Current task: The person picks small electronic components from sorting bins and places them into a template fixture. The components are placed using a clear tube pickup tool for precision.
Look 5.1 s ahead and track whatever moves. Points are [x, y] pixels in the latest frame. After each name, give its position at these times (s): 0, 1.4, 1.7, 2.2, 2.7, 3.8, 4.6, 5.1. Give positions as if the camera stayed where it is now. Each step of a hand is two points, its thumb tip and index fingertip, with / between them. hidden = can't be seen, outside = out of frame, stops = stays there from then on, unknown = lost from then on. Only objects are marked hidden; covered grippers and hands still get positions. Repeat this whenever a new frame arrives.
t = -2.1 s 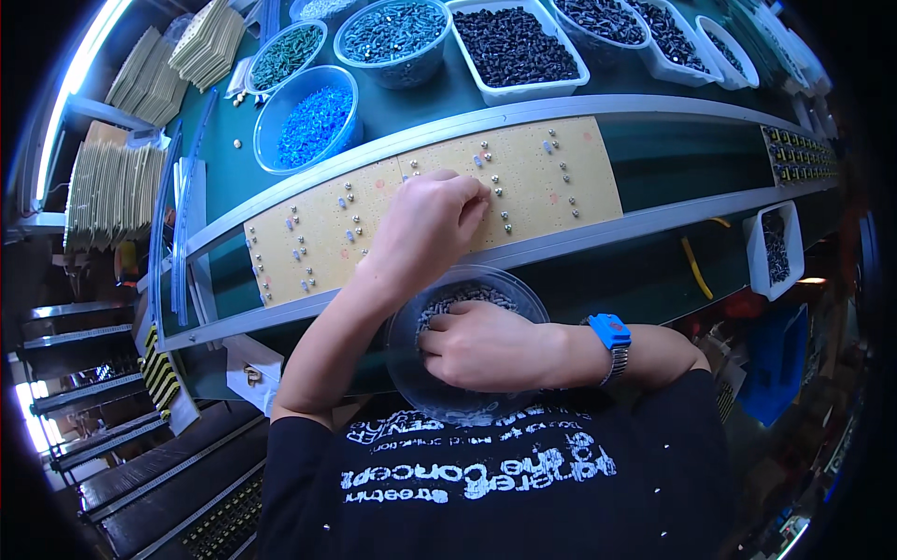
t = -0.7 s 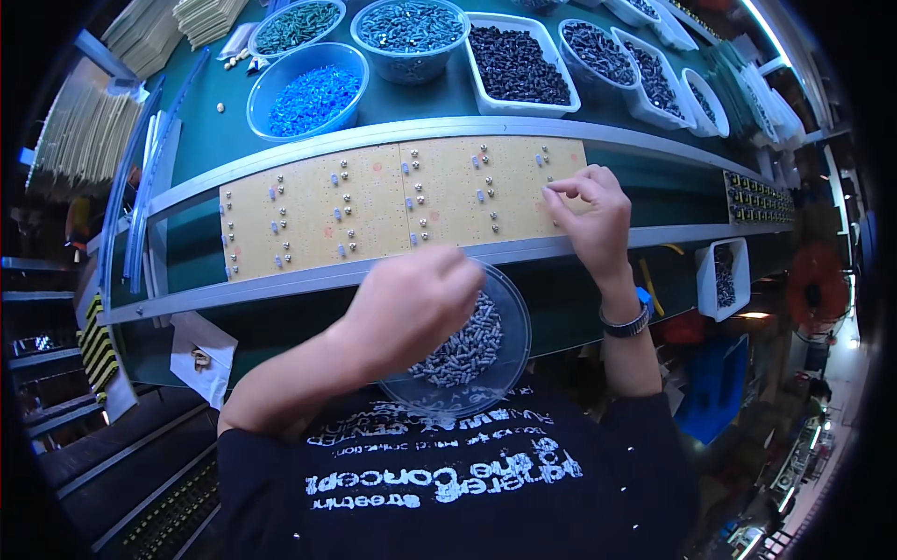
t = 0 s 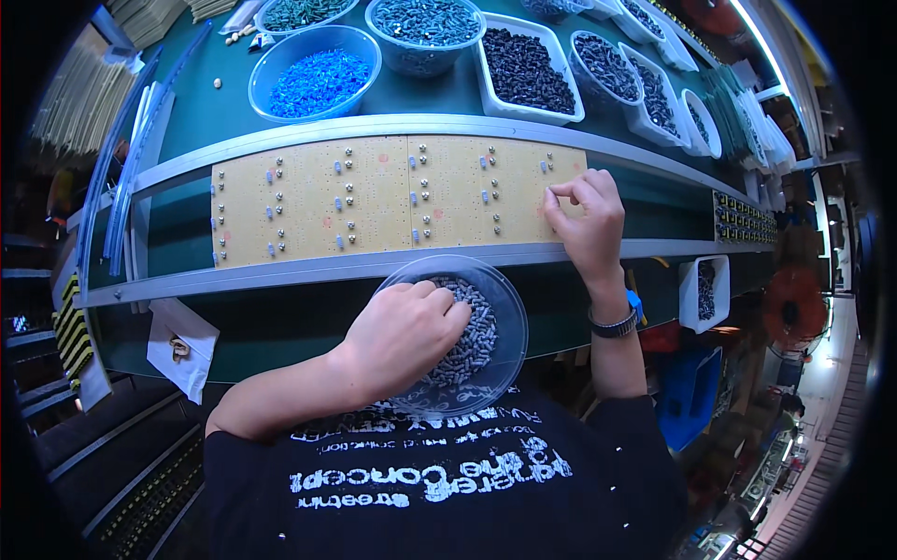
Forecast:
left hand: [442, 325]/[441, 318] [444, 275]/[452, 263] [455, 235]/[466, 225] [456, 239]/[465, 232] [467, 234]/[461, 230] [457, 318]/[464, 244] [458, 313]/[461, 245] [374, 306]/[356, 262]
right hand: [550, 197]/[558, 200] [414, 349]/[411, 340] [403, 348]/[399, 340] [405, 355]/[403, 347] [404, 354]/[400, 348] [555, 234]/[556, 227] [552, 234]/[550, 227] [516, 230]/[511, 221]

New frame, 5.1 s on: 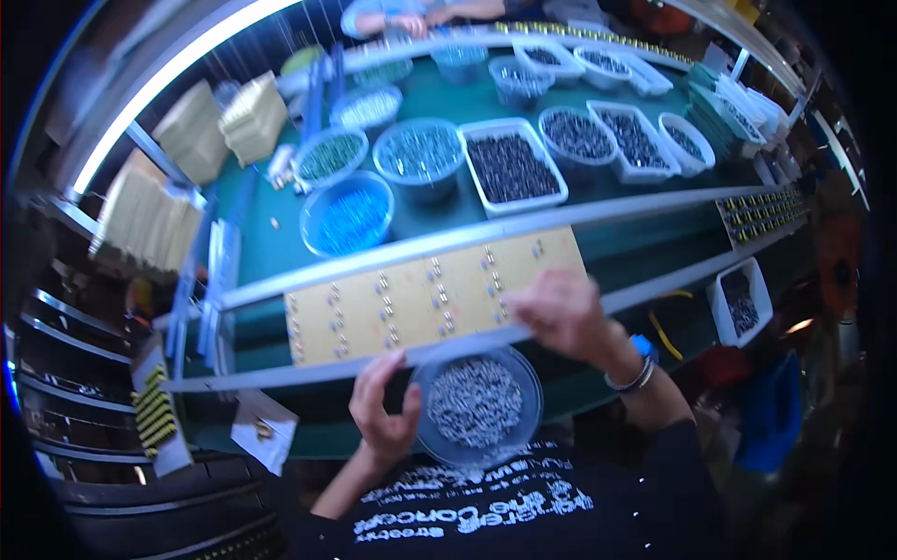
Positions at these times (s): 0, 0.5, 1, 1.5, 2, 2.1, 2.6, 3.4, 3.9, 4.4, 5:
clear round tub of gray components: [476, 403] [472, 407] [465, 409] [465, 409] [464, 411] [463, 413] [463, 413] [466, 411] [303, 382] [267, 230] [267, 239]
left hand: [417, 387]/[399, 355] [425, 403]/[416, 383] [430, 412]/[423, 394] [426, 415]/[427, 395] [436, 416]/[424, 404] [433, 417]/[423, 407] [433, 418]/[423, 410] [435, 436]/[422, 396] [275, 440]/[288, 367] [263, 246]/[271, 251] [200, 330]/[200, 336]
right hand: [515, 309]/[507, 303] [451, 384]/[444, 382] [513, 421]/[507, 414] [511, 438]/[493, 422] [511, 439]/[495, 423] [513, 440]/[493, 425] [511, 439]/[500, 425] [531, 437]/[504, 424] [544, 424]/[516, 393] [509, 400]/[497, 385] [510, 385]/[508, 381]

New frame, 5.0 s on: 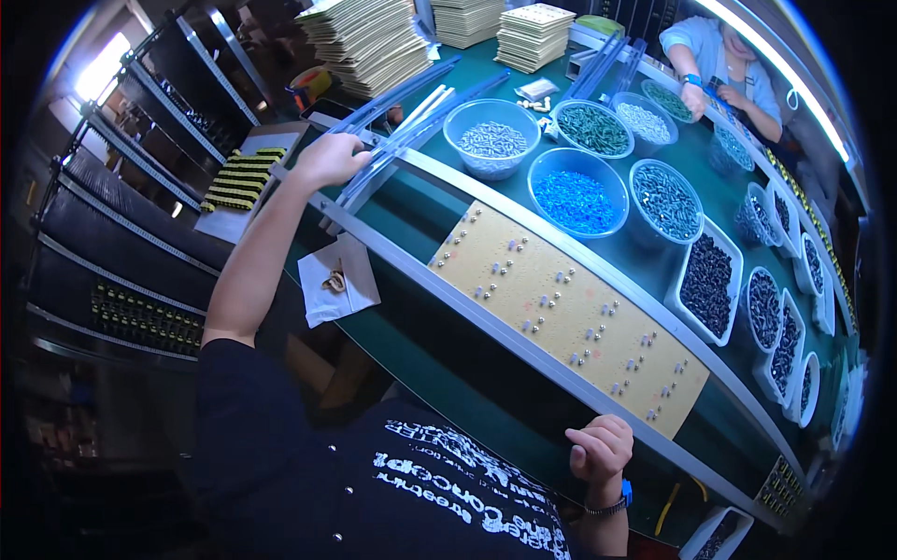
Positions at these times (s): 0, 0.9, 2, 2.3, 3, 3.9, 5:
long clear plastic chip tube: [385, 144] [605, 274] [530, 334] [515, 324] [446, 324] [406, 363] [510, 369]
small black chip: hidden hidden hidden hidden hidden [555, 393] [691, 385]
left hand: [359, 155]/[352, 160] [598, 391]/[611, 350] [598, 367]/[609, 334] [558, 331]/[569, 299] [468, 320]/[475, 292] [529, 407]/[538, 390] [585, 412]/[592, 388]
right hand: [569, 443]/[567, 436] [591, 417]/[607, 402] [704, 382]/[690, 360] [649, 478]/[660, 463] [480, 385]/[527, 336] [560, 395]/[554, 390] [697, 388]/[698, 381]

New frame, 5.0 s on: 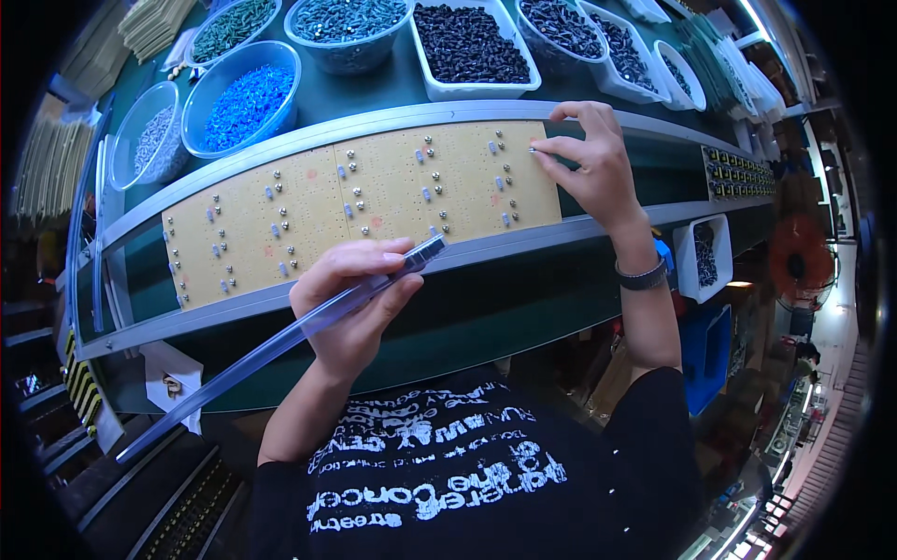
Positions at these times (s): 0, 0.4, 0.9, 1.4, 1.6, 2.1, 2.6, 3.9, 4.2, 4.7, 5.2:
long clear plastic chip tube: [294, 336] [282, 352] [315, 359] [304, 350] [303, 350] [315, 367] [309, 359] [297, 390] [274, 385] [278, 399] [282, 377]
small black chip: hidden hidden [495, 248] [536, 183] [532, 188] stops
small black chip: hidden hidden hidden hidden hidden [486, 258] [547, 218] hidden hidden hidden hidden
left hand: [421, 290]/[399, 263] [439, 280]/[430, 256] [456, 306]/[449, 288] [442, 302]/[430, 280] [439, 303]/[426, 281] [457, 297]/[454, 278] [458, 312]/[452, 292] [444, 310]/[444, 292] [413, 308]/[405, 296] [412, 312]/[407, 297] [424, 299]/[411, 287]
right hand: [544, 145]/[539, 138] [490, 229]/[481, 217] [516, 246]/[505, 240] [543, 185]/[540, 176] [539, 183]/[537, 179] [492, 261]/[482, 259] [549, 227]/[546, 213] [474, 267]/[467, 265] [441, 270]/[435, 264] [439, 271]/[433, 271] [458, 252]/[454, 243]

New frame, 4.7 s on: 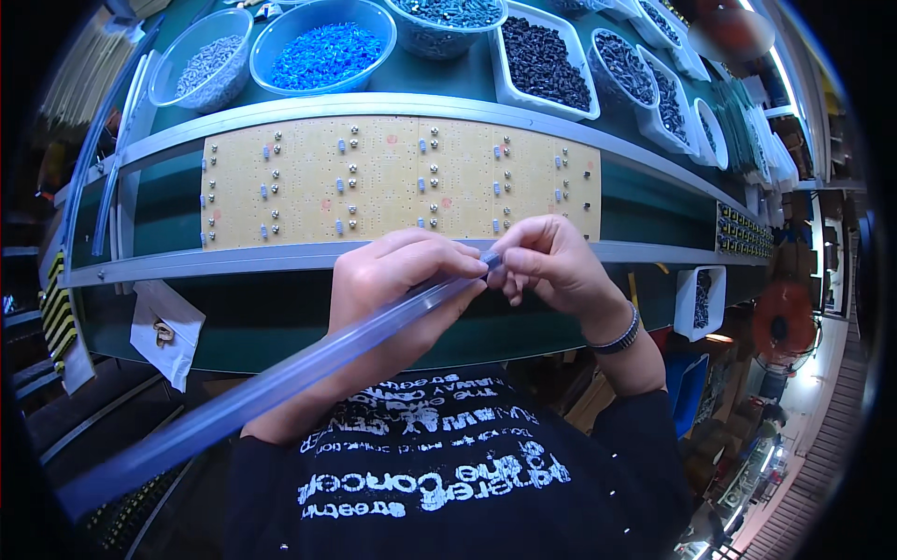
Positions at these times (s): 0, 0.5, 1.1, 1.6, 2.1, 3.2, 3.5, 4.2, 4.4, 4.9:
long clear plastic chip tube: [308, 364] [317, 341] [305, 325] [308, 340] [309, 338] [326, 353] [312, 345] [303, 353] [330, 365] [280, 366]
small black chip: hidden [517, 230] [532, 164] stops
small black chip: hidden hidden hidden [518, 268] [536, 195] stops
small black chip: hidden hidden hidden hidden hidden [531, 250] [536, 230] [531, 235] [532, 235] hidden
left hand: [468, 294]/[473, 277] [479, 284]/[476, 268] [467, 271]/[460, 250] [496, 300]/[503, 284] [486, 282]/[484, 263] [499, 299]/[504, 284] [483, 288]/[480, 270] [488, 283]/[489, 266] [502, 290]/[509, 277] [470, 308]/[464, 296]
right hand: [498, 259]/[488, 259] [515, 246]/[516, 236] [547, 166]/[537, 158] [517, 271]/[503, 272] [546, 200]/[541, 188] [533, 257]/[533, 250] [546, 234]/[545, 226] [530, 256]/[528, 244] [521, 265]/[507, 263] [497, 273]/[484, 268]

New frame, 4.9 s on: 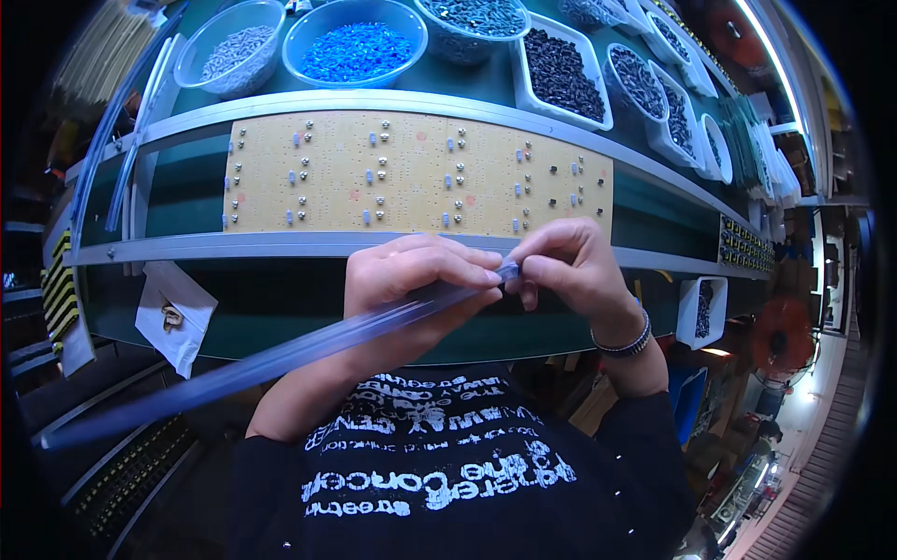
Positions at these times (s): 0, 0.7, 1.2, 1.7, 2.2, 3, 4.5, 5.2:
long clear plastic chip tube: [301, 350] [201, 411] [270, 517] [355, 416] hidden hidden hidden hidden
tan circuit board: [334, 172] [334, 172] [334, 172] [334, 172] [334, 172] [334, 172] [342, 155] [228, 161]
tan circuit board: [533, 182] [533, 182] [533, 182] [533, 182] [533, 182] [533, 182] [625, 198] [615, 207]
small black chip: [510, 269] [512, 152] hidden hidden hidden hidden [600, 179] [600, 179]
left hand: [492, 302]/[490, 289] [322, 350]/[302, 333] [297, 415]/[290, 409] [367, 453]/[367, 451] [318, 362]/[309, 361] [494, 508]/[542, 496] [462, 277]/[452, 201] [276, 230]/[248, 173]
right hand: [519, 270]/[506, 265] [515, 160]/[516, 156] [532, 159]/[521, 145] [556, 183]/[539, 157] [556, 196]/[539, 178] [487, 215]/[480, 205] [572, 242]/[577, 223] [668, 251]/[677, 237]

